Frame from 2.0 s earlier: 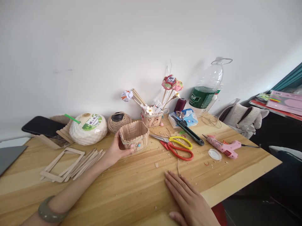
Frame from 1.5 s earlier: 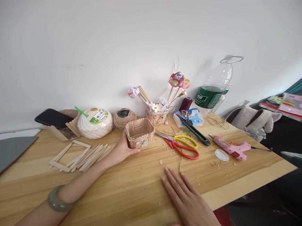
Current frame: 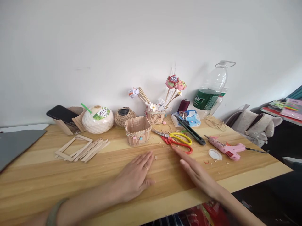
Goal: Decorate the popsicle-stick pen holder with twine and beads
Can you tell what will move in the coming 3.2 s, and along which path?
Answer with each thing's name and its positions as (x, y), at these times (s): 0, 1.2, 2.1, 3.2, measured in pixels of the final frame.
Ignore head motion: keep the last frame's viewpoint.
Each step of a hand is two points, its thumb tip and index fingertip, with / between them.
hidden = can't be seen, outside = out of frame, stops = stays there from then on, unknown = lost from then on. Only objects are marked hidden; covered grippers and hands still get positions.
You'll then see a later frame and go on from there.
left hand: (155, 180)/(155, 157) (131, 126)/(130, 124) (102, 107)/(105, 107) (91, 100)/(95, 100)
right hand: (179, 161)/(172, 147) outside/(91, 192) (93, 194)/(100, 160) (107, 139)/(105, 133)

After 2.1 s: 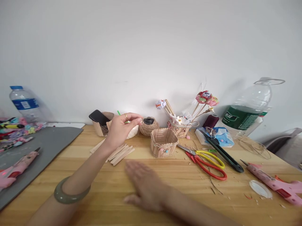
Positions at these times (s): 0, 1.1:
left hand: (141, 119)/(142, 118) (133, 111)/(135, 111)
right hand: (125, 204)/(128, 168) (131, 147)/(129, 141)

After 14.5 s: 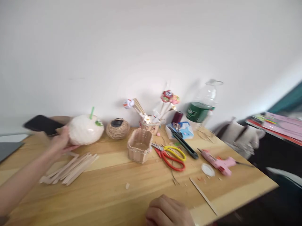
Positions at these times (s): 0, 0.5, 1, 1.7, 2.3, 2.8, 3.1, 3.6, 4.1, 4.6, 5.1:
popsicle-stick pen holder with beads: (140, 146) (140, 146) (140, 146) (140, 146) (140, 146) (140, 146) (140, 146) (139, 145) (135, 140) (122, 140) (119, 136)
peeled coconut with green straw: hidden hidden (77, 135) (82, 129) (81, 129) (80, 132) stops
single popsicle stick: (203, 195) (196, 184) (166, 170) (146, 174) stops

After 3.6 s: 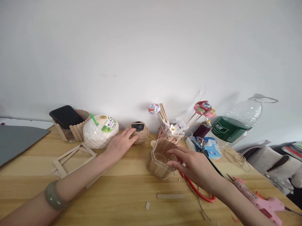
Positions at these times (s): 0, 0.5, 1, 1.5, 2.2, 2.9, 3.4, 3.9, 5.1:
popsicle-stick pen holder with beads: (162, 159) (161, 154) (150, 153) (146, 146) (151, 163) (142, 163) (139, 162) stops
small pale wood chip: (148, 205) (148, 205) (148, 205) (148, 205) (148, 205) (148, 205) (148, 205) (148, 205) (146, 214)
left hand: (127, 140)/(141, 138) (146, 177)/(145, 146) (152, 184)/(128, 136) (149, 170)/(125, 133) (129, 155)/(139, 150) (137, 178)/(135, 153) (113, 165)/(123, 150) (105, 164)/(108, 171) outside
right hand: (169, 161)/(169, 155) (180, 163)/(180, 164) (175, 170)/(178, 152) (163, 161)/(164, 144) (164, 184)/(156, 151) (149, 186)/(147, 154) (179, 169)/(177, 177) (159, 203)/(156, 204) (147, 219)/(147, 221)

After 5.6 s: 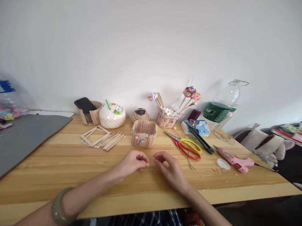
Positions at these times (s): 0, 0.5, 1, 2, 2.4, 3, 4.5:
popsicle-stick pen holder with beads: (143, 134) (143, 134) (143, 134) (143, 134) (143, 134) (143, 134) (147, 140)
small pale wood chip: (148, 164) (144, 163) (147, 162) (145, 158) (150, 159) (155, 155) hidden
left hand: (149, 163)/(148, 163) (148, 157)/(147, 158) (149, 162)/(149, 161) (147, 158)/(146, 157) (153, 159)/(150, 158) (156, 149)/(153, 147) (154, 137)/(150, 132)
right hand: (156, 158)/(154, 158) (184, 147)/(180, 147) (185, 149)/(185, 146) (184, 146)/(188, 146) (173, 151)/(171, 143) (157, 157)/(157, 158) (168, 133)/(165, 133)

